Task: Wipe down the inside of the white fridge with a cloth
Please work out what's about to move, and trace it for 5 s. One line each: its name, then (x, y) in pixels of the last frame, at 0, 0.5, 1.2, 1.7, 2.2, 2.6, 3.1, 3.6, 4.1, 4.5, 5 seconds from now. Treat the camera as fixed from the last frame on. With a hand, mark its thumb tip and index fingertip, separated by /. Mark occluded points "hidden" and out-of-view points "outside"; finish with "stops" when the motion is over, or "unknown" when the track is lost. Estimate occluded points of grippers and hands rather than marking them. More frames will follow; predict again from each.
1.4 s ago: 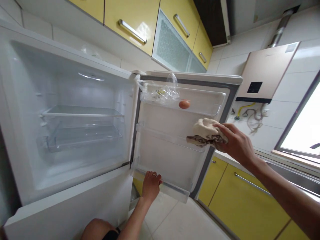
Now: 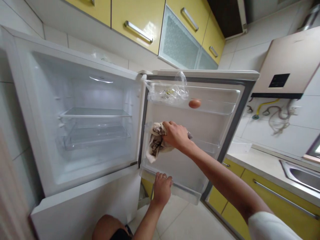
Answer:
cream cloth with brown pattern: (158, 141) (152, 127) (219, 148) (237, 113) (185, 112) (153, 110) (151, 116) (192, 126) (226, 128) (247, 121) (229, 143)
right hand: (165, 134)/(164, 128) (149, 124)/(154, 127) (217, 143)/(211, 142) (238, 117)/(249, 102) (190, 112)/(187, 101) (154, 110)/(147, 105) (152, 117)/(148, 117) (194, 123)/(186, 121) (238, 126)/(238, 115) (249, 107)/(246, 98) unknown

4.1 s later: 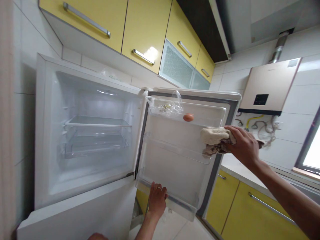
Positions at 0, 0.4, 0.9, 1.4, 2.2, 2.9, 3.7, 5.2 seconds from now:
cream cloth with brown pattern: (216, 140) (232, 134) (218, 153) (199, 179) (104, 179) (97, 181) (77, 189) hidden
left hand: (164, 195)/(166, 194) (164, 194)/(167, 194) (165, 193)/(168, 193) (159, 189)/(160, 181) (101, 223)/(102, 199) (113, 190)/(103, 182) (88, 183)/(84, 183) unknown
right hand: (225, 138)/(224, 129) (233, 123)/(230, 115) unknown

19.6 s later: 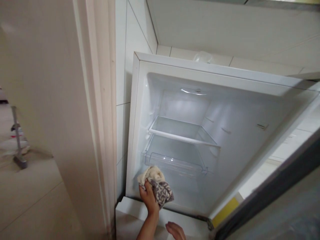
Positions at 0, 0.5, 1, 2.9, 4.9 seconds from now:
cream cloth with brown pattern: (156, 185) (162, 191) (179, 212) (160, 210) (155, 142)
left hand: (146, 180)/(146, 178) (166, 202)/(153, 192) outside/(172, 213) outside/(140, 224) (140, 151)/(132, 147)

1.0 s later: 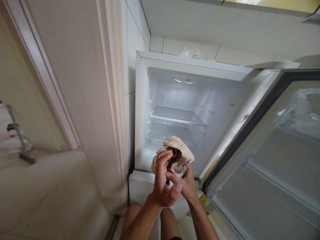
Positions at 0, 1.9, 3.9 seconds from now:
cream cloth with brown pattern: (175, 157) (163, 156) (154, 127)
left hand: (177, 186)/(171, 154) (152, 173)/(153, 162) (144, 132)/(137, 130)
right hand: (170, 171)/(178, 156) (156, 174)/(165, 152) (153, 123)/(153, 120)

